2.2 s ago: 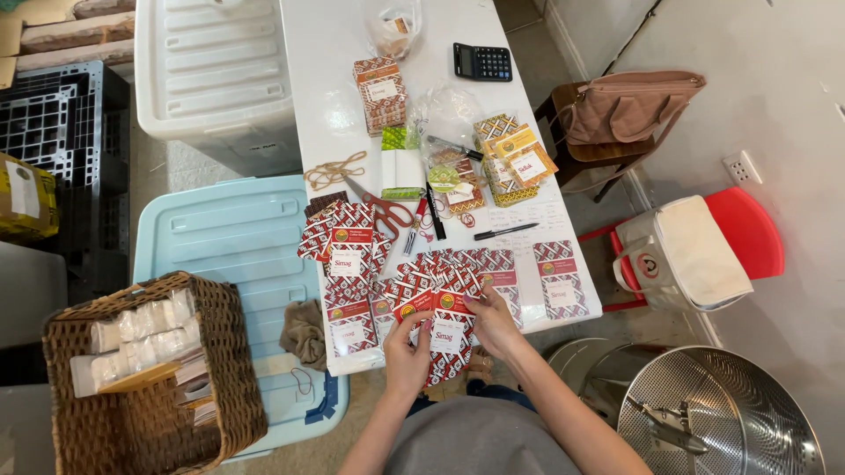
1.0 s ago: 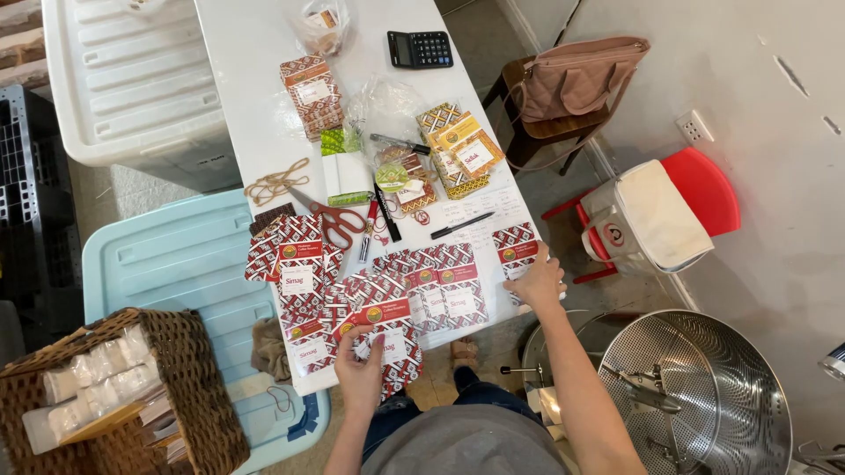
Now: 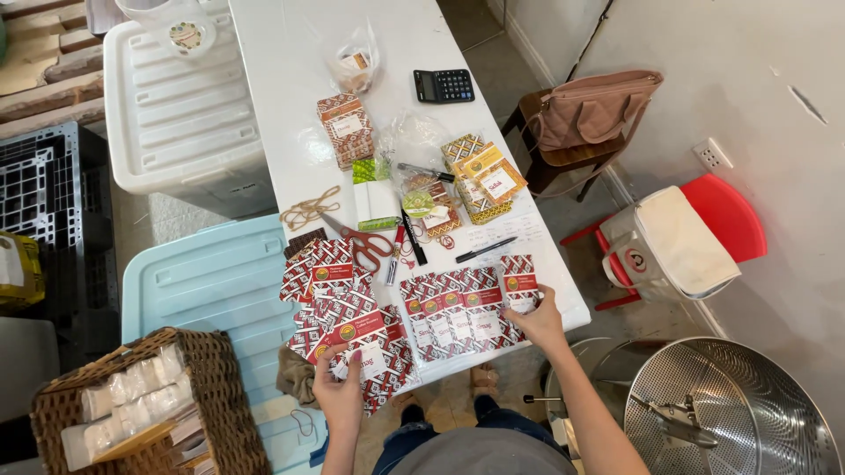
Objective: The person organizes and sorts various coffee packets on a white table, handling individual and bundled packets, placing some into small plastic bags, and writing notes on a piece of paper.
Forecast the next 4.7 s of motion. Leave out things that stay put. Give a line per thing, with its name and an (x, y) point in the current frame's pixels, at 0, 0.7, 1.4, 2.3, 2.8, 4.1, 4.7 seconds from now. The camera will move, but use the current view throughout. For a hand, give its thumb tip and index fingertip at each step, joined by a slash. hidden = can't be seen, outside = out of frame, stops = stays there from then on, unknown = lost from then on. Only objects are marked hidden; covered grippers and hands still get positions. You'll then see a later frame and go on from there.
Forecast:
bunch of red patterned coffee packets: (353, 346) (337, 350) (335, 350) (328, 346) (322, 345) (309, 349) (283, 349)
red patterned coffee packet: (522, 290) (494, 303) (486, 303) (494, 303) stops
set of overlapping red coffee packets: (453, 311) (453, 311) (453, 311) (424, 309) (417, 307) (424, 315) (419, 315)
left hand: (357, 353)/(348, 349) (337, 356)/(327, 351) (336, 355)/(328, 351) (330, 352)/(322, 348) (327, 354)/(319, 346) (315, 355)/(304, 350) (286, 359)/(276, 356)
right hand: (503, 311)/(534, 288) (478, 320)/(508, 295) (473, 324)/(500, 298) (449, 328)/(468, 301) (439, 318)/(433, 305) (440, 334)/(428, 323) (438, 330)/(426, 322)

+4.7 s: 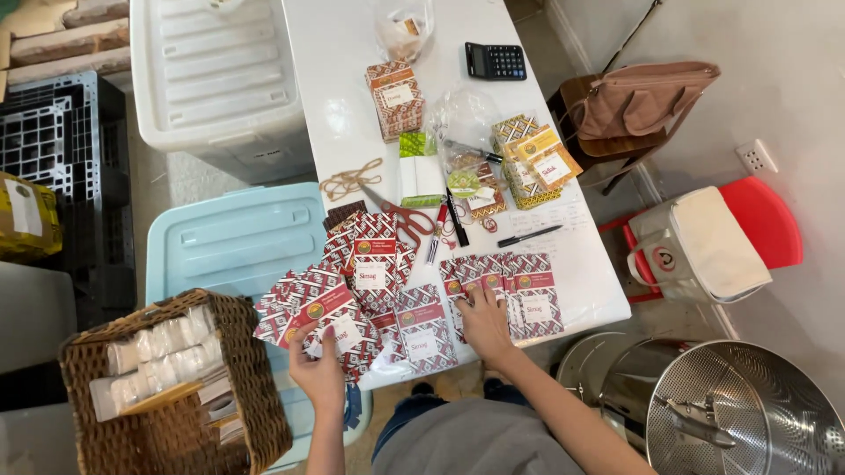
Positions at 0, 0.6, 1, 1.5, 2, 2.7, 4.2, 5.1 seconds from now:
bunch of red patterned coffee packets: (325, 319) (311, 327) (307, 328) (308, 336) (327, 347) (318, 367) (372, 340) (546, 347)
set of overlapping red coffee packets: (479, 296) (480, 295) (499, 291) stops
red patterned coffee packet: (425, 329) (425, 329) (425, 327) (423, 325) (481, 297) (476, 298) hidden hidden
small pile of red patterned coffee packets: (370, 253) (370, 253) (370, 253) (370, 253) (370, 253) (370, 253) (431, 308) hidden
left hand: (328, 329)/(318, 325) (313, 337)/(302, 333) (315, 338)/(299, 336) (318, 346)/(302, 344) (334, 355)/(320, 352) (325, 377)/(311, 376) (379, 353)/(374, 343) (539, 354)/(533, 353)
right hand: (472, 313)/(459, 304) (456, 313)/(454, 304) (446, 371)/(420, 340) (436, 361)/(420, 343) (519, 322)/(493, 315) (456, 285)/(459, 264) (446, 326)/(448, 312) (543, 355)/(538, 324)

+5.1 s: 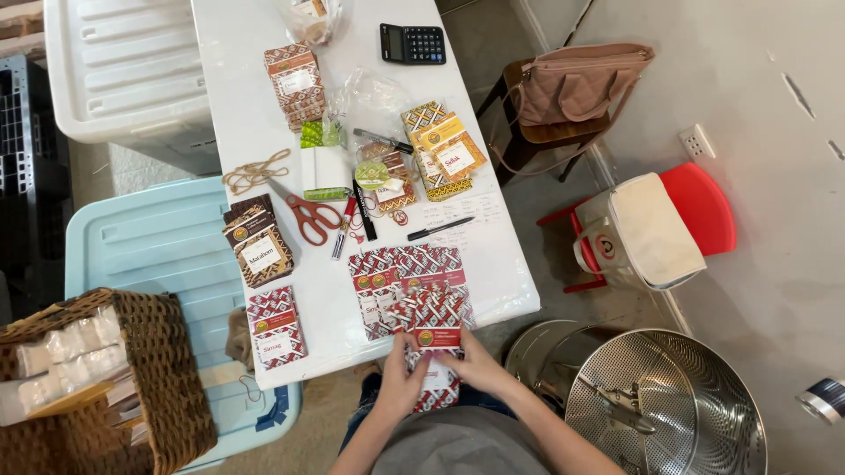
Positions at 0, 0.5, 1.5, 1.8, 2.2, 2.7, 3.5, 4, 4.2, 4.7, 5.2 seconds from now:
bunch of red patterned coffee packets: (436, 346) (441, 298) (386, 312) (368, 289) (370, 317) (371, 323) (366, 318) (360, 324) (357, 327) (359, 325) (367, 328)
left hand: (427, 353)/(418, 353) (375, 318)/(346, 298) (391, 315)/(373, 301) (381, 310)/(356, 281) (387, 331)/(362, 305) (393, 334)/(357, 293) (371, 328)/(360, 310) (367, 335)/(345, 305) (368, 336)/(324, 302) (374, 329)/(337, 292) (366, 335)/(358, 309)
right hand: (430, 354)/(438, 322) (445, 299)/(455, 280) (433, 285)/(437, 272) (364, 311)/(381, 267) (358, 331)/(370, 304) (376, 305)/(362, 287) (366, 306)/(362, 313) (359, 307)/(348, 308) (361, 314)/(354, 288) (357, 324)/(349, 314) (347, 336)/(353, 314)

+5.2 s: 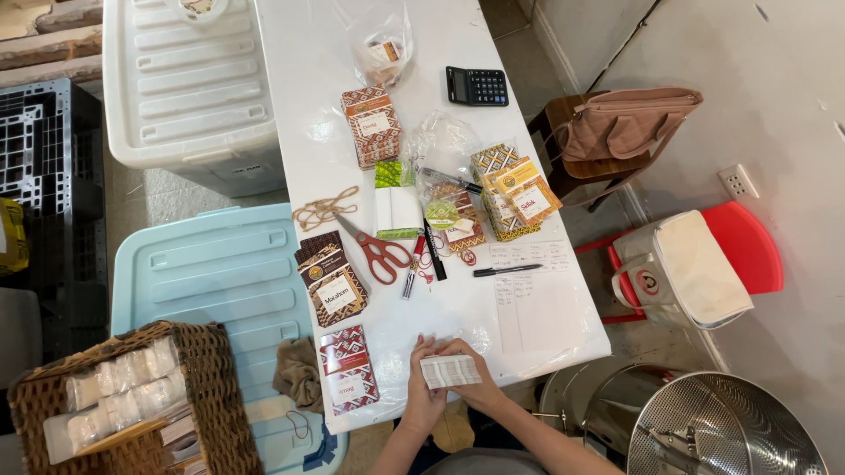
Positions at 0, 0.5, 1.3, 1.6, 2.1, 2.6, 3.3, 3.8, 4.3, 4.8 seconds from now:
bunch of red patterned coffee packets: (450, 371) (451, 360) (413, 345) (406, 333) (413, 340) (422, 357) (428, 350) (420, 368) (359, 372) (398, 380)
red rubber band: (467, 257) (467, 257) (448, 247) (458, 240) (473, 286) (433, 356) (426, 355) (423, 366) (428, 383) (420, 344)
left hand: (443, 376)/(437, 350) (448, 371)/(437, 354) (431, 359)/(410, 341) (426, 350)/(398, 325) (433, 355)/(402, 322) (426, 358)/(416, 344) (433, 356)/(423, 342) (423, 383)/(412, 372) (371, 387)/(353, 359) (413, 403)/(385, 364)
right hand: (438, 381)/(438, 357) (474, 345)/(446, 316) (440, 252)/(441, 257) (453, 249)/(459, 240) (466, 281)/(461, 281) (436, 371)/(423, 350) (433, 376)/(422, 333) (438, 384)/(418, 351) (505, 378)/(531, 391) (535, 329)/(465, 261)

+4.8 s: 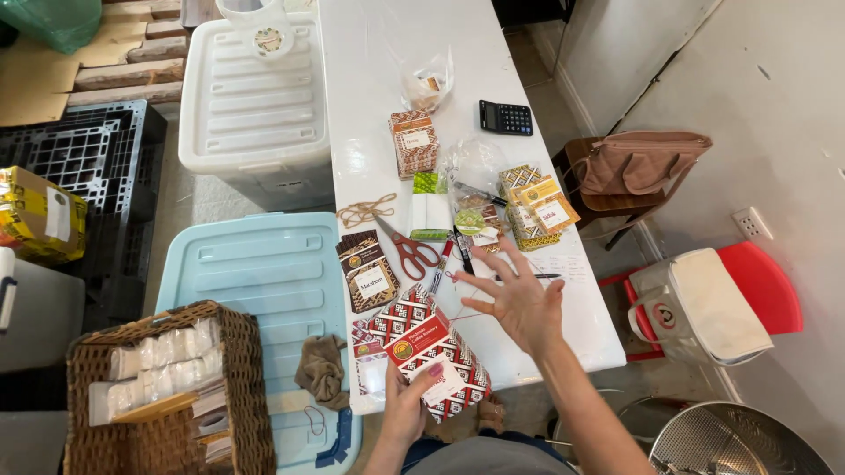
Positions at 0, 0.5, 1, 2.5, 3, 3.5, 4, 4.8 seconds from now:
bunch of red patterned coffee packets: (428, 351) (479, 379) (429, 370) (321, 377) (313, 430) outside outside outside
red rubber band: (458, 296) (486, 315) (583, 293) hidden hidden hidden hidden hidden
left hand: (441, 369)/(415, 338) (476, 398)/(464, 358) (437, 390)/(428, 355) (319, 391)/(328, 366) (307, 452)/(309, 421) outside outside outside
right hand: (559, 283)/(498, 237) (473, 380)/(430, 356) (489, 265)/(492, 275) (397, 429)/(396, 431) (395, 423)/(372, 416) outside/(298, 445) outside outside

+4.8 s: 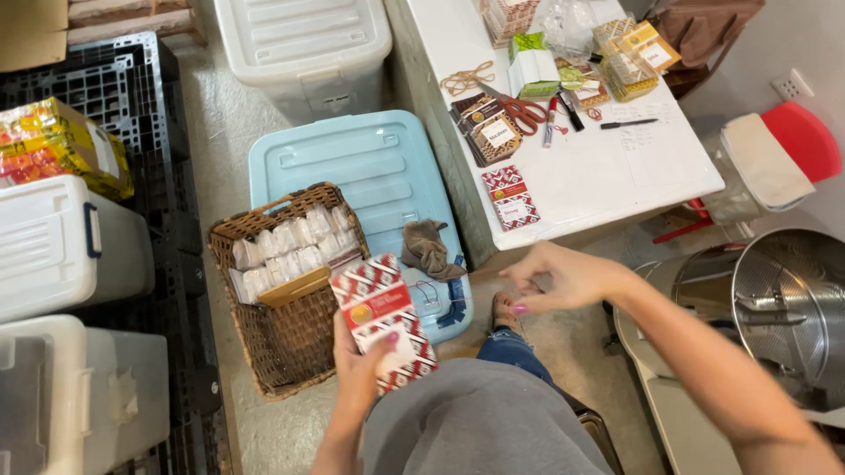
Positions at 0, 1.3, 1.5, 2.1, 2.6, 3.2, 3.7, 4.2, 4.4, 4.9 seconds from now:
bunch of red patterned coffee packets: (383, 323) (449, 332) (452, 337) (457, 348) (453, 341) (464, 342) (470, 327) (482, 292) (486, 279) (518, 247)
left hand: (394, 337)/(368, 309) (441, 354)/(440, 291) (446, 361)/(452, 304) (456, 360)/(440, 291) (455, 357)/(438, 300) (471, 355)/(446, 334) (492, 346)/(469, 304) (495, 297)/(473, 270) (492, 278)/(473, 257) (526, 265)/(506, 241)
right hand: (509, 309)/(543, 297) (471, 307)/(437, 262) (464, 330)/(435, 280) (475, 337)/(454, 303) (521, 329)/(455, 262) (468, 297)/(458, 280) (497, 315)/(471, 305) (501, 270)/(485, 268) (499, 264)/(488, 259) (526, 230)/(519, 216)

